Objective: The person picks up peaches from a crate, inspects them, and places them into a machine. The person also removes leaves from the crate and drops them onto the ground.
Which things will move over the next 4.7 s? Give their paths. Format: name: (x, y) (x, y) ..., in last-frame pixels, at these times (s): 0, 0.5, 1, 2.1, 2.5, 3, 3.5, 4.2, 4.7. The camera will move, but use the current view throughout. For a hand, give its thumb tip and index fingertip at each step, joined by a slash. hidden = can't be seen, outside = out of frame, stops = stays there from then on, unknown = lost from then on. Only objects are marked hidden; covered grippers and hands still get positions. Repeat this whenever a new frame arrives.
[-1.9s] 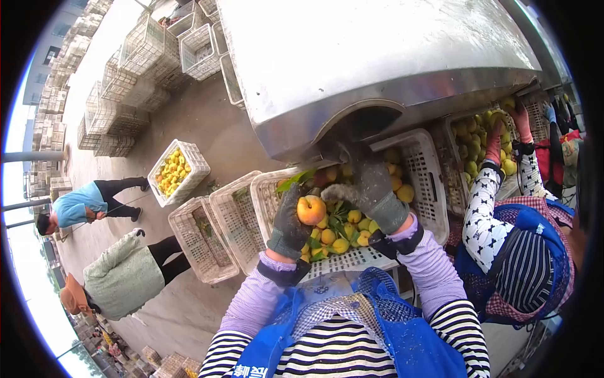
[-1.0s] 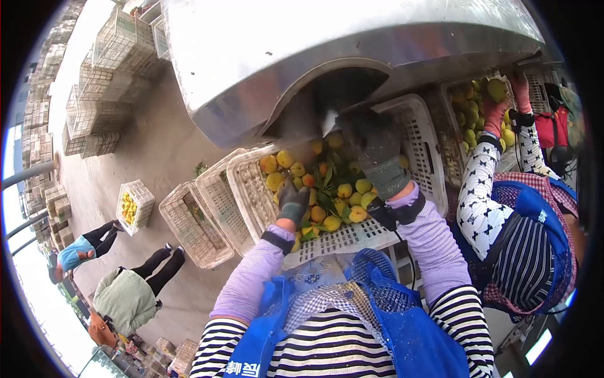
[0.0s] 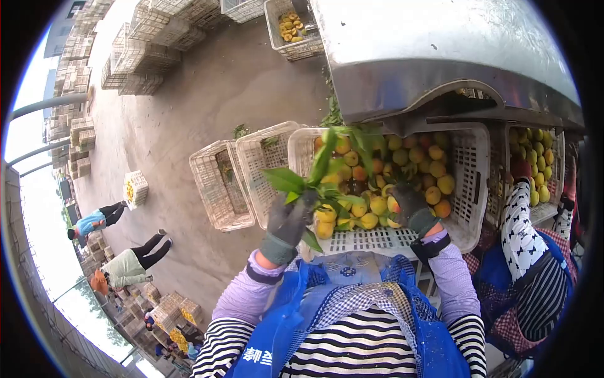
yellow peach with red blush: (394, 203) (412, 189) (404, 191) hidden hidden hidden hidden hidden hidden
yellow-green peach: hidden hidden hidden (400, 204) (413, 193) (416, 185) (416, 123) hidden hidden
yellow peach: hidden hidden hidden hidden (375, 205) (390, 206) (386, 192) (410, 166) hidden
left hand: (308, 194)/(311, 187) (275, 174)/(272, 160) (393, 175)/(400, 180) (383, 203)/(384, 189) (381, 187)/(391, 184) (400, 181)/(400, 160) (385, 158)/(385, 135) (400, 158)/(405, 143) (367, 150)/(367, 138)
right hand: (388, 216)/(387, 189) (405, 201)/(413, 176) (396, 212)/(419, 172) (403, 200)/(407, 194) (408, 209)/(413, 171) (406, 207)/(428, 166) (405, 136)/(428, 112) (394, 189)/(422, 143) (398, 89)/(408, 76)

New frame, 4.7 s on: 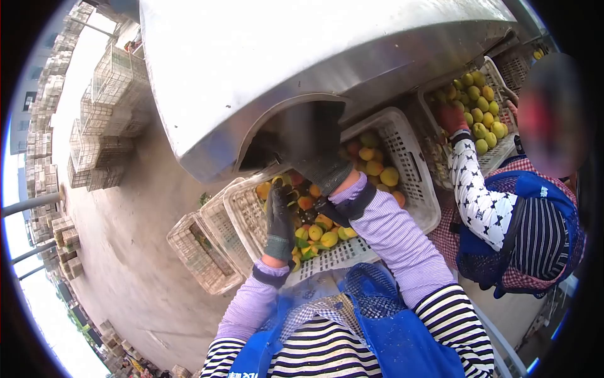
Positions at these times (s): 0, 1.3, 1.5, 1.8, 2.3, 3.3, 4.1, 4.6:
golden yellow peach: hidden (374, 210) (367, 225) (351, 214) (323, 212) (290, 214) (283, 160) hidden
yellow-green peach: hidden (325, 200) (326, 206) (297, 205) (289, 200) (255, 233) (257, 215) (276, 206)
yellow-green peach with stem: hidden hidden (325, 231) (307, 230) (302, 227) (274, 254) (268, 242) (268, 231)
left hand: (281, 195)/(282, 181) (324, 201)/(325, 196) (309, 209)/(319, 202) (281, 208)/(311, 197) (273, 207)/(304, 194) (240, 248)/(269, 212) (248, 233)/(263, 199) (288, 228)/(262, 194)
right hand: (266, 142)/(275, 122) (358, 199)/(361, 180) (354, 224)/(340, 200) (344, 216)/(348, 182) (312, 235)/(333, 187) (292, 236)/(287, 189) (280, 165)/(284, 141) (286, 217)/(289, 168)

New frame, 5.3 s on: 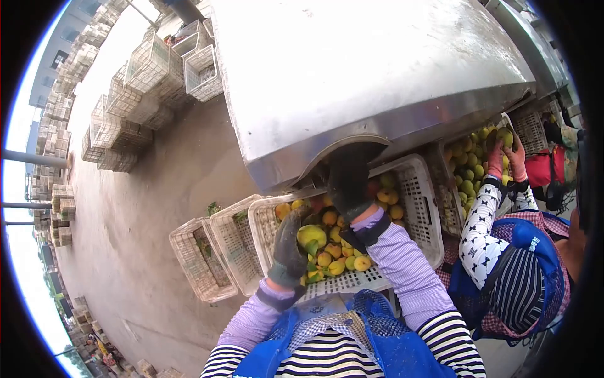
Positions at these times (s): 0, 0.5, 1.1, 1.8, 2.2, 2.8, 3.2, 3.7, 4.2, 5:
yellow-green peach with stem: (311, 238) (331, 219) (331, 214) (329, 207) hidden hidden hidden hidden hidden hidden
orange peach with red blush: hidden hidden hidden hidden hidden hidden hidden (391, 195) (339, 188) (321, 224)
yellow peach: hidden hidden hidden hidden hidden hidden hidden (352, 204) (300, 229) (290, 253)
yellow-green peach: hidden hidden hidden hidden hidden hidden hidden (351, 222) (311, 249) (301, 274)
left hand: (309, 226)/(310, 211) (322, 216)/(328, 204) (293, 232)/(304, 213) (318, 212)/(322, 191) (309, 216)/(315, 206) (362, 217)/(357, 192) (365, 220)/(362, 197) (358, 207)/(352, 198) (294, 239)/(317, 217) (263, 266)/(312, 229)
right hand: (322, 163)/(329, 154) (330, 240)/(335, 198) (291, 249)/(288, 215) (324, 222)/(338, 191) (332, 167)/(339, 150) (374, 211)/(374, 205) (390, 172)/(386, 172) (385, 202)/(393, 185) (329, 204)/(351, 171) (312, 247)/(320, 199)

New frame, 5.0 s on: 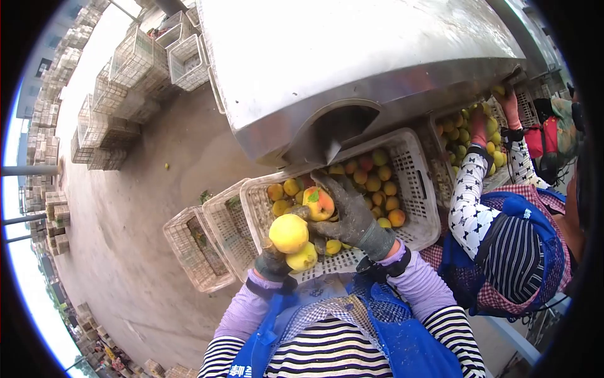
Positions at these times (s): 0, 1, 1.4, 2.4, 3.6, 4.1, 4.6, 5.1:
yellow peach: (289, 233) (296, 201) (320, 159) hidden hidden hidden hidden hidden
yellow-green peach: (301, 255) (296, 234) (310, 219) (332, 175) hidden hidden hidden hidden
large golden peach: hidden hidden hidden hidden hidden (398, 167) (389, 192) (377, 199)
left hand: (263, 248)/(309, 209) (284, 209)/(304, 197) (294, 191)/(314, 185) (313, 175)/(321, 164) (355, 188)/(357, 172) (368, 188)/(370, 173) (363, 191)/(373, 173) (355, 190)/(357, 183)
right hand: (311, 227)/(316, 178) (310, 212)/(311, 167) (316, 175)/(332, 143) (327, 188)/(342, 155) (367, 175)/(368, 169) (397, 179)/(399, 158) (395, 209)/(394, 197) (373, 212)/(378, 183)

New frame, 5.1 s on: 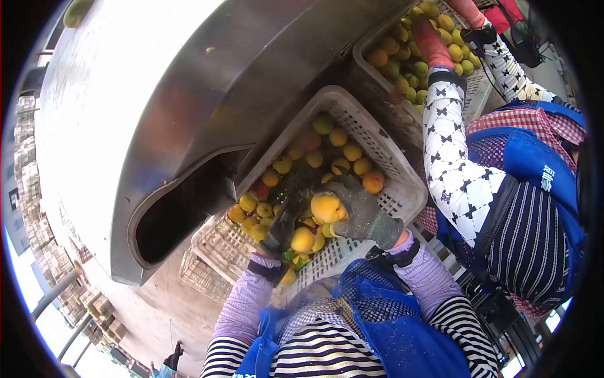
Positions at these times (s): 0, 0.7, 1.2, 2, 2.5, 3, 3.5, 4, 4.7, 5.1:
large golden peach: (327, 208) (232, 255) hidden hidden hidden hidden hidden hidden hidden hidden
yellow peach with red blush: (303, 240) (262, 292) (252, 311) (246, 305) (239, 264) (242, 255) (231, 264) hidden hidden hidden
yellow peach with stem: hidden hidden (233, 277) (218, 262) hidden hidden hidden hidden hidden hidden
left hand: (298, 206)/(302, 189) (227, 256)/(255, 236) (217, 284)/(232, 262) (206, 275)/(214, 246) (211, 248)/(219, 231) (222, 252)/(246, 230) (243, 275)/(211, 251) (274, 215)/(256, 208) (308, 188)/(287, 171) (306, 191)/(289, 168)
right hand: (328, 225)/(320, 189) (236, 272)/(230, 232) (218, 259)/(202, 210) (223, 281)/(212, 247) (212, 246)/(205, 210) (257, 285)/(243, 240) (244, 277)/(225, 245) (254, 206)/(256, 193) (302, 148)/(302, 136) (305, 152)/(307, 138)

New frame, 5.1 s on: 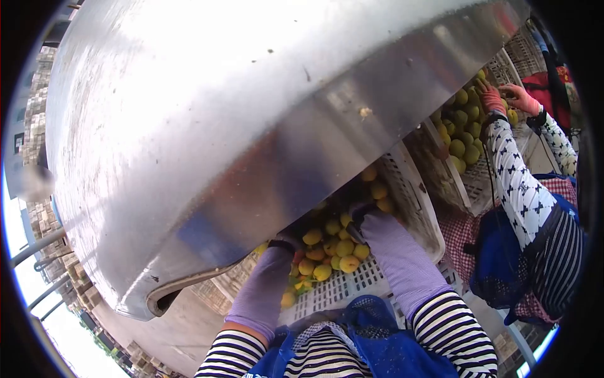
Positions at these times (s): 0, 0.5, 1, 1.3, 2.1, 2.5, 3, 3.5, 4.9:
yellow peach with leaf: hidden (330, 209) (293, 315) (295, 323) (282, 304) (242, 253) hidden hidden hidden
orange-yellow peach: hidden hidden (267, 262) (259, 252) (256, 285) (233, 293) (243, 309) (249, 248) hidden
greenish peach: hidden hidden hidden (288, 254) (265, 281) (251, 297) (222, 295) (247, 288) hidden
red peach: hidden hidden (281, 291) (280, 284) (275, 313) (257, 322) (245, 319) (263, 313) (255, 298)
left hand: (324, 221)/(310, 193) (326, 224)/(311, 196) (257, 268)/(290, 256) (261, 265)/(289, 246) (240, 300)/(283, 270) (228, 311)/(248, 280) (264, 325)/(233, 283) (237, 299)/(245, 269) (228, 283)/(245, 263)
right hand: (331, 181)/(335, 166) (327, 223)/(328, 196) (294, 333)/(274, 295) (299, 345)/(282, 292) (277, 317)/(281, 287) (234, 258)/(245, 238) (245, 338)/(245, 297) (245, 255)/(259, 232) (260, 313)/(249, 282)

